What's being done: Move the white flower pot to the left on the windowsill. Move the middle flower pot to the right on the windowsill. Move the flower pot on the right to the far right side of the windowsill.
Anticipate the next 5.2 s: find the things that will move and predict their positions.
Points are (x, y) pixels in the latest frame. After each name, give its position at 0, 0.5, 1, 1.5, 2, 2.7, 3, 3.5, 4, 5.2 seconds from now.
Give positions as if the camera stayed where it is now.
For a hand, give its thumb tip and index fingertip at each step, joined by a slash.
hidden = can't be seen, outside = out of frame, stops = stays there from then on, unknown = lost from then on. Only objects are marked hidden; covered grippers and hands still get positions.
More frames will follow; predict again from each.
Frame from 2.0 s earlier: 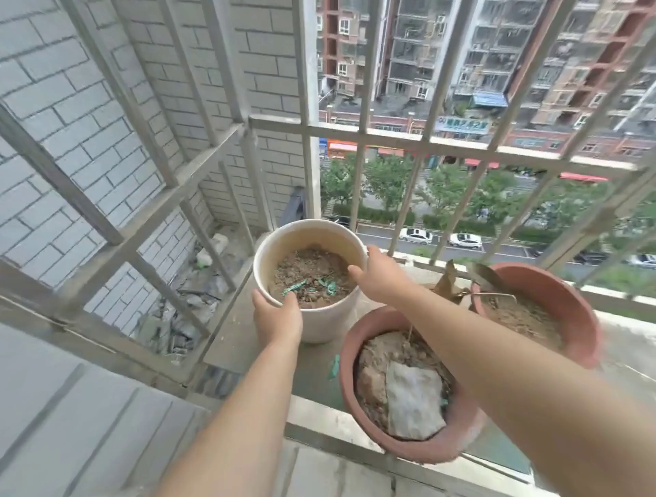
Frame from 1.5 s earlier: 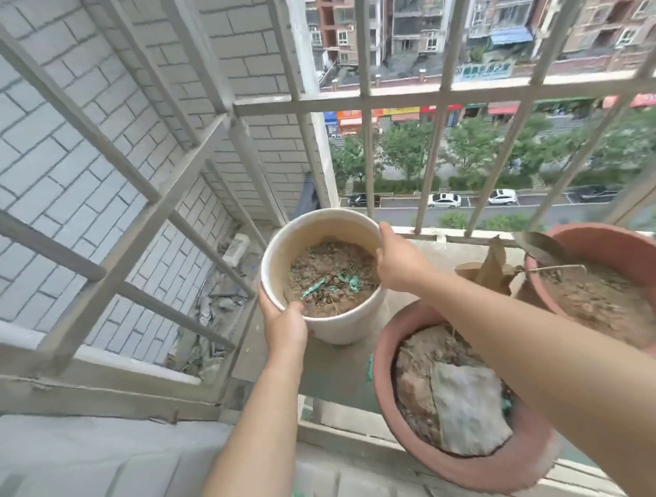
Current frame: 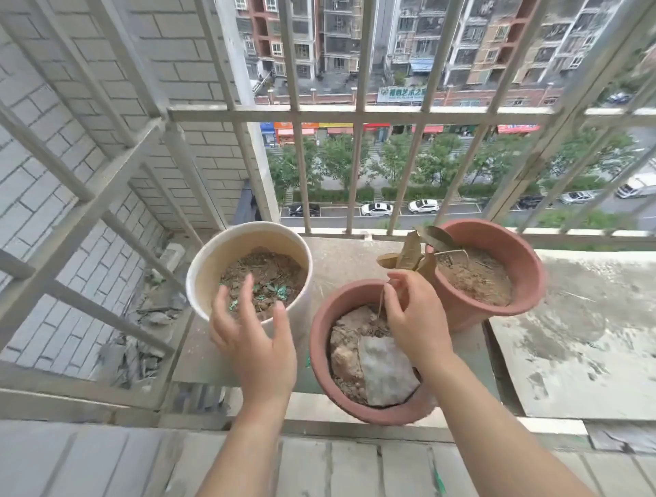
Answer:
terracotta pot with grey cloth and upright leaves: (374, 354) (377, 352) (379, 301) (370, 314) (378, 313) stops
terracotta pot with soil and drooping stem: (484, 272) (484, 272) (484, 272) (484, 272) (484, 272) (487, 273) (495, 278) (507, 283) (587, 235) (650, 286)
left hand: (276, 303)/(247, 276) (325, 352)/(315, 353) (326, 293)/(321, 294) (335, 313)/(311, 309) (402, 281)/(393, 265) (448, 249)/(437, 229) (444, 253)/(455, 228) (447, 261)/(468, 254) (533, 232)/(529, 186) (578, 289)/(585, 259)
right hand: (387, 283)/(387, 274) (435, 320)/(445, 330) (441, 278)/(448, 287) (423, 284)/(432, 253) (520, 276)/(553, 291) (535, 284)/(534, 294) (542, 303)/(541, 307) (552, 294)/(546, 293) (625, 237)/(624, 231) outside/(654, 336)

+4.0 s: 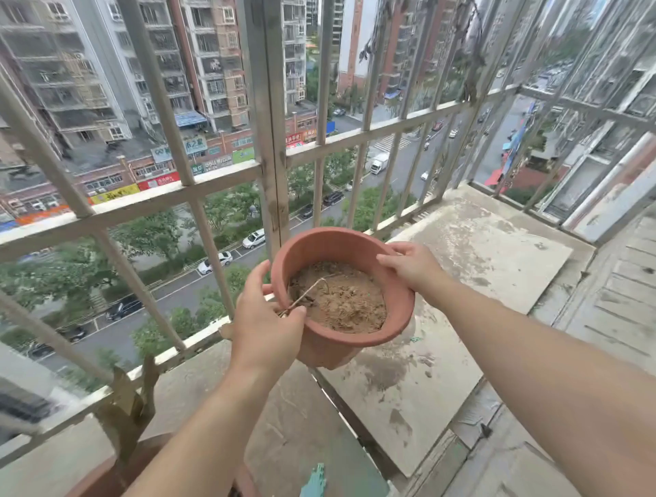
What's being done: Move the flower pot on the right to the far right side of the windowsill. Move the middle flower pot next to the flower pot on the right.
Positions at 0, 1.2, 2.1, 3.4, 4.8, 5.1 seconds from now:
terracotta pot with grey cloth and upright leaves: (154, 473) (154, 473) (154, 473) (259, 443) (320, 383) (320, 383)
terracotta pot with soil and drooping stem: (341, 294) (415, 289) (444, 261) (445, 366) stops
left hand: (299, 304)/(269, 254) (372, 329)/(361, 291) (332, 361)/(328, 341) outside (235, 416)/(226, 415) outside
right hand: (376, 254)/(373, 249) (451, 306)/(441, 316) (485, 273)/(466, 290) (299, 367)/(316, 381) (324, 296)/(339, 281) outside/(103, 491)

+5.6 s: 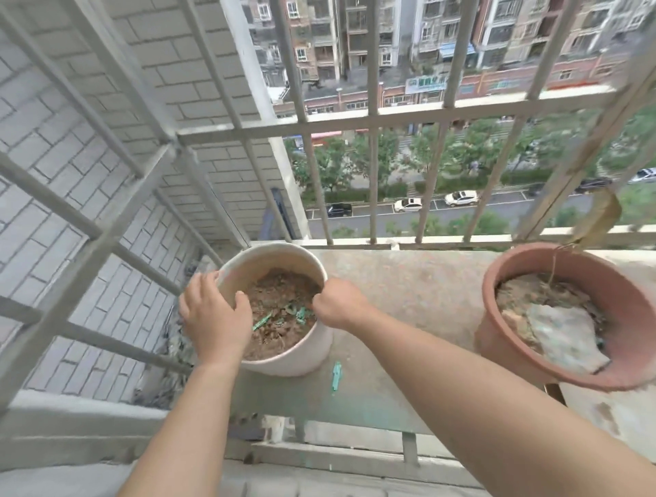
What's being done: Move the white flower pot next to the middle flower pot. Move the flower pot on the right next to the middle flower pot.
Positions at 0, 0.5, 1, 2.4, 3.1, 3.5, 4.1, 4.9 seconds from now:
white flower pot: (277, 309) (321, 301) (337, 305) hidden hidden hidden hidden hidden
terracotta pot with grey cloth and upright leaves: (564, 320) (564, 320) (564, 320) (617, 306) outside outside (652, 297) outside
left hand: (238, 292)/(216, 276) (273, 288)/(260, 267) (294, 287)/(277, 267) (553, 294)/(546, 242) (597, 281)/(598, 231) (600, 280)/(607, 230) (617, 281)/(603, 242) (602, 266)/(607, 230)
right hand: (321, 297)/(325, 301) (377, 286)/(380, 294) (396, 272)/(406, 270) outside outside outside outside outside

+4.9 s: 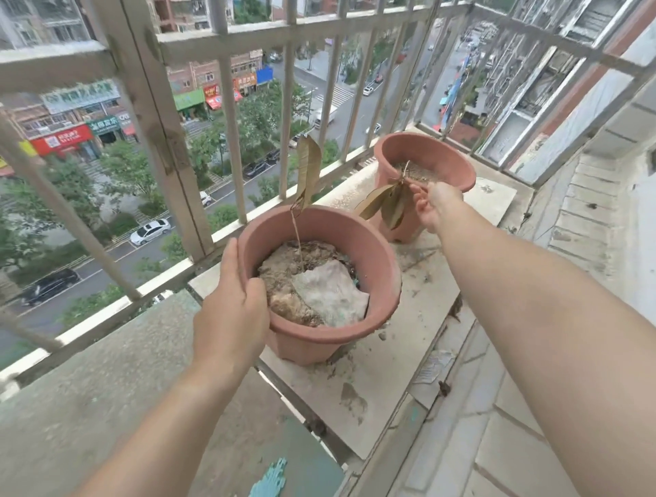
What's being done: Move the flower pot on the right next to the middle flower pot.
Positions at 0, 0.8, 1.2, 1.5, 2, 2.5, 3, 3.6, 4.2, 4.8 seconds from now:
terracotta pot with grey cloth and upright leaves: (318, 280) (314, 286) (310, 293) stops
left hand: (250, 276)/(232, 230) (255, 306)/(253, 288) (241, 305)/(244, 288) (231, 294)/(205, 278) unknown
right hand: (429, 192)/(414, 185) (377, 243)/(385, 251) (377, 258)/(383, 263) (383, 251)/(402, 257) unknown

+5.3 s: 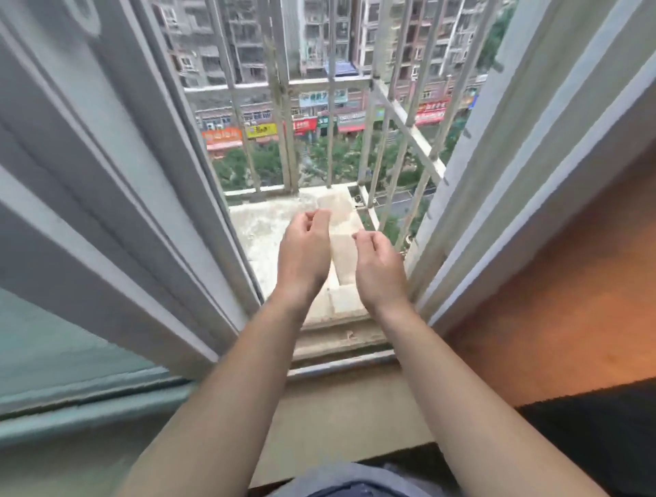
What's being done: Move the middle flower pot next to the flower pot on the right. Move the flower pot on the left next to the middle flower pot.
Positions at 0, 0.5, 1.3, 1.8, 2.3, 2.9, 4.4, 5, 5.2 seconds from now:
terracotta pot with soil and drooping stem: (183, 225) (183, 225) (172, 219) (175, 224) (224, 215) (226, 202) (176, 151) stops
left hand: (321, 206)/(334, 215) (245, 210)/(251, 199) (157, 228)/(164, 236) (145, 238)/(145, 241) (200, 221)/(192, 228) (186, 203)/(188, 220) (154, 184)/(164, 203) (2, 255)/(8, 274) (19, 252)/(10, 258)
right hand: (361, 229)/(348, 238) (325, 226)/(327, 224) (214, 193)/(229, 206) (206, 208)/(206, 202) (257, 202)/(257, 196) (260, 193)/(263, 192) (208, 168)/(213, 167) (141, 213)/(146, 212) (142, 213)/(149, 214)

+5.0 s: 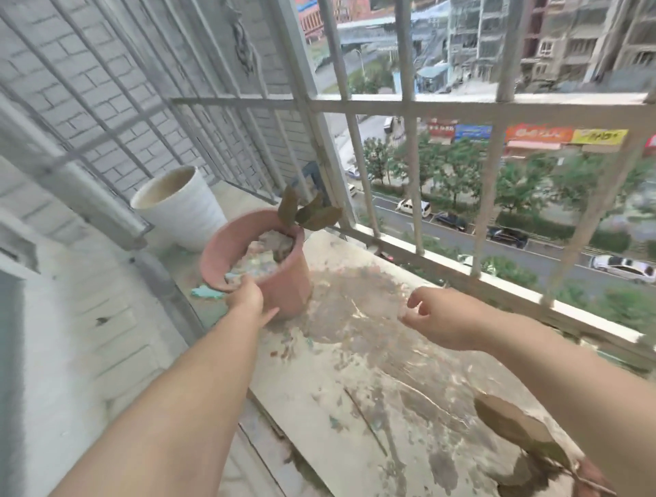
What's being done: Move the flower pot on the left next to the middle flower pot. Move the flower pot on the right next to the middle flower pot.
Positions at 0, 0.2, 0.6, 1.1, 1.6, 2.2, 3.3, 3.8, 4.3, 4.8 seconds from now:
terracotta pot with grey cloth and upright leaves: (258, 262) (260, 260) (343, 268) (356, 275) (319, 289) (315, 290) stops
terracotta pot with soil and drooping stem: (597, 480) (597, 480) (597, 480) (597, 480) (597, 480) (597, 480) (597, 480) (635, 474) (627, 478) (625, 478)
left hand: (247, 275)/(248, 289) (260, 278)/(257, 274) (327, 299)/(333, 292) (298, 274)/(294, 255) (265, 284)/(266, 275) (258, 279)/(258, 277) (283, 248)/(260, 247) outside/(582, 453) outside outside
right hand: (396, 308)/(405, 298) (397, 307)/(407, 302) (367, 271)/(380, 288) (392, 285)/(396, 297) (355, 291)/(358, 299) (349, 295)/(359, 299) (416, 312)/(420, 290) outside outside outside

